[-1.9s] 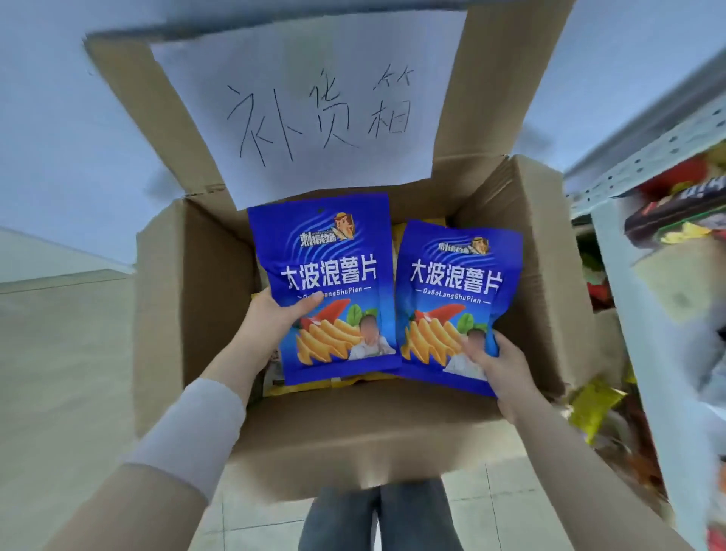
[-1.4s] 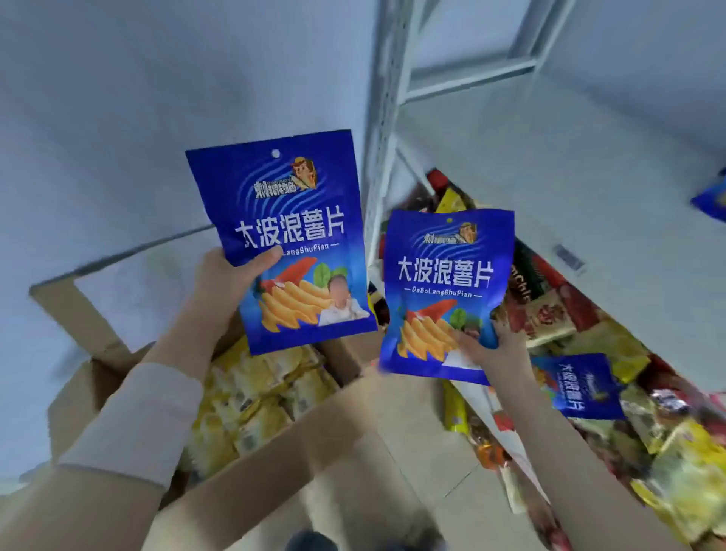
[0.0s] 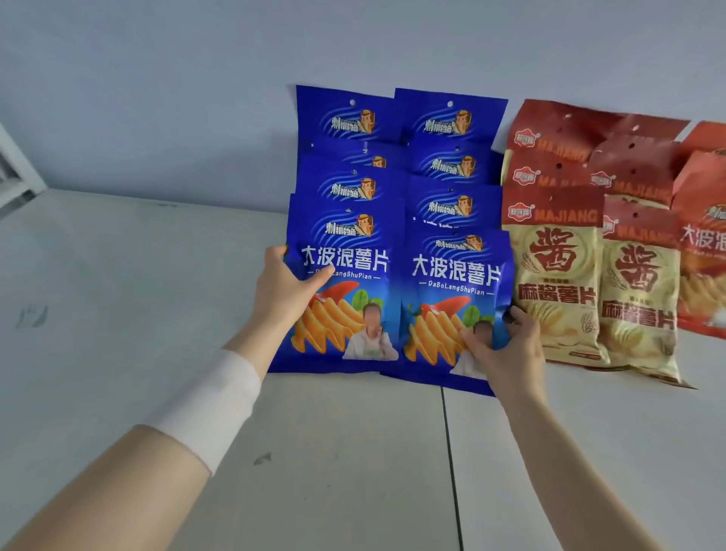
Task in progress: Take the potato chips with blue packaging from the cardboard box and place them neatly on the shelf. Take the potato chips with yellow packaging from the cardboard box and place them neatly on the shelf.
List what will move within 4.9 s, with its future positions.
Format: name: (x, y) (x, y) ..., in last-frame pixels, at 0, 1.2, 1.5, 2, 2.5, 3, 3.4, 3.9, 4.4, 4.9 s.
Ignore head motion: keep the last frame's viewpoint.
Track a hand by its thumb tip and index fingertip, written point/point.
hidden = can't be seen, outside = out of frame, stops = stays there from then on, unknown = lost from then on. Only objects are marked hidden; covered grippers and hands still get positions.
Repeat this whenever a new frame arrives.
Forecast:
blue potato chip bag: (339, 284) hidden hidden hidden hidden hidden hidden hidden (364, 290) (364, 290)
yellow cheese chip bag: hidden outside outside outside outside outside outside hidden outside (185, 247)

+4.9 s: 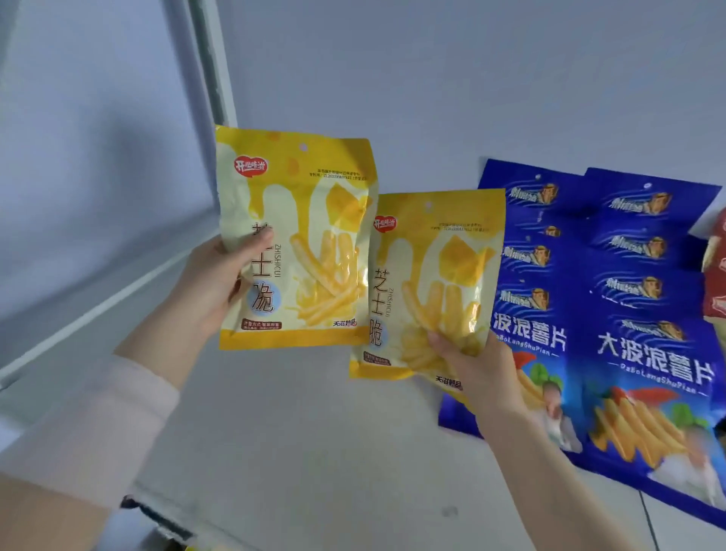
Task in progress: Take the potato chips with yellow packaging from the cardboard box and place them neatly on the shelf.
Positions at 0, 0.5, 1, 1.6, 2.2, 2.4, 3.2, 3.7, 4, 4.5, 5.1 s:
yellow cheese chip bag: (297, 239) (346, 181) (350, 192) (339, 181) stops
yellow cheese chip bag: (433, 286) (424, 197) (428, 199) (425, 173) stops
left hand: (271, 232)/(275, 229) (333, 181)/(331, 181) (338, 191)/(319, 188) (241, 307)/(239, 285) unknown
right hand: (431, 327)/(450, 317) (416, 235)/(429, 237) (414, 246)/(463, 239) (334, 311)/(337, 284) outside outside outside outside outside outside outside

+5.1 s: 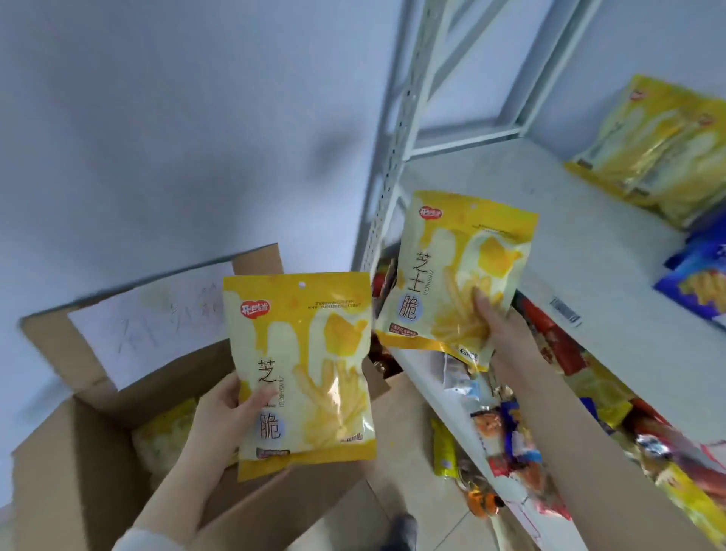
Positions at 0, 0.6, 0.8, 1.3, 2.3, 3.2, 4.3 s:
yellow cheese chip bag: (302, 373) (578, 208) (585, 189) (619, 132) (627, 153) (649, 130) (649, 130)
yellow cheese chip bag: (456, 276) (702, 185) (718, 181) (691, 192) (687, 195) (717, 168) (717, 168)
left hand: (281, 384)/(276, 375) (569, 208)/(553, 200) (558, 187)/(569, 176) (599, 127)/(603, 119) (615, 142)/(598, 129) (474, 184)/(475, 170) (210, 422)/(204, 410)
right hand: (474, 285)/(471, 284) (709, 199)/(698, 207) (719, 187)/(712, 200) (701, 195)/(699, 203) (687, 201)/(716, 188) (535, 205)/(536, 182) (279, 409)/(283, 389)

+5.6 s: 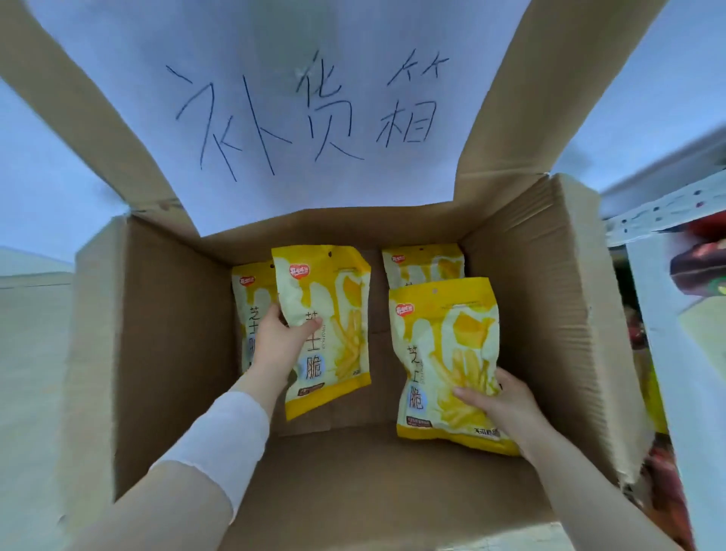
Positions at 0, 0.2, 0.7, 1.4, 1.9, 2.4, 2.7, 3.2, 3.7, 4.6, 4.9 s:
yellow cheese chip bag: (323, 327) (307, 349) hidden hidden hidden hidden hidden hidden hidden hidden hidden
yellow cheese chip bag: (448, 361) (478, 403) hidden hidden hidden hidden hidden hidden hidden hidden hidden
left hand: (322, 317)/(305, 303) (294, 333)/(274, 310) unknown
right hand: (450, 391)/(461, 370) (483, 451)/(498, 418) unknown

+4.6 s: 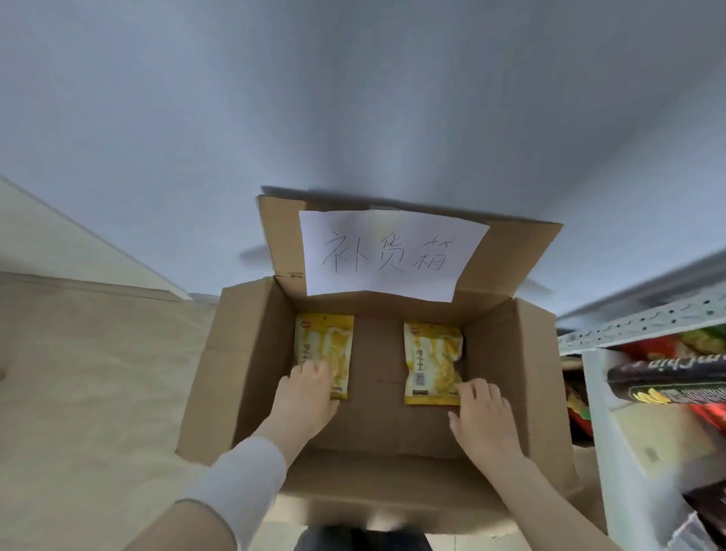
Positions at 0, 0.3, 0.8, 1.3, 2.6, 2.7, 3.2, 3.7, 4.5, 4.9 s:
yellow cheese chip bag: (323, 352) (323, 352) (319, 360) (332, 370) outside hidden hidden outside outside outside
yellow cheese chip bag: (433, 362) (433, 362) (434, 362) (427, 380) hidden hidden hidden hidden hidden hidden
left hand: (339, 392)/(327, 370) (331, 380)/(318, 367) (327, 347)/(296, 341) (326, 359)/(320, 358) unknown
right hand: (448, 411)/(457, 387) (432, 402)/(448, 388) (434, 369)/(459, 364) (418, 385)/(427, 385) unknown

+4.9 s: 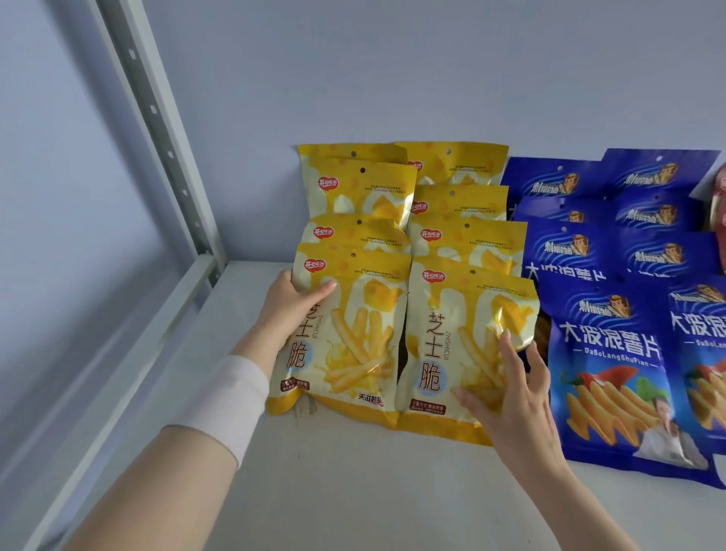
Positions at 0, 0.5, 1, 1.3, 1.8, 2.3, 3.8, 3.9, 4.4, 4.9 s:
yellow cheese chip bag: (344, 332) (353, 290) (362, 284) (365, 284) (356, 265) (357, 261) (357, 247) (359, 243) (359, 240) (360, 249)
yellow cheese chip bag: (465, 347) (464, 303) (467, 283) (467, 284) (466, 284) (461, 277) (461, 268) (462, 264) (461, 257) (462, 266)
left hand: (336, 280)/(315, 276) (341, 247)/(316, 240) (349, 237)/(306, 222) (351, 237)/(311, 218) (343, 227)/(325, 231) (345, 220)/(318, 219) (388, 245)/(374, 213) (385, 241)/(378, 213) (385, 241)/(379, 220) (402, 253)/(389, 239)
right hand: (454, 388)/(503, 328) (452, 345)/(494, 288) (450, 321)/(488, 268) (449, 321)/(487, 271) (451, 323)/(486, 273) (452, 316)/(475, 266) (403, 303)/(470, 266) (407, 300)/(472, 262) (421, 287)/(467, 256) (470, 300)/(493, 259)

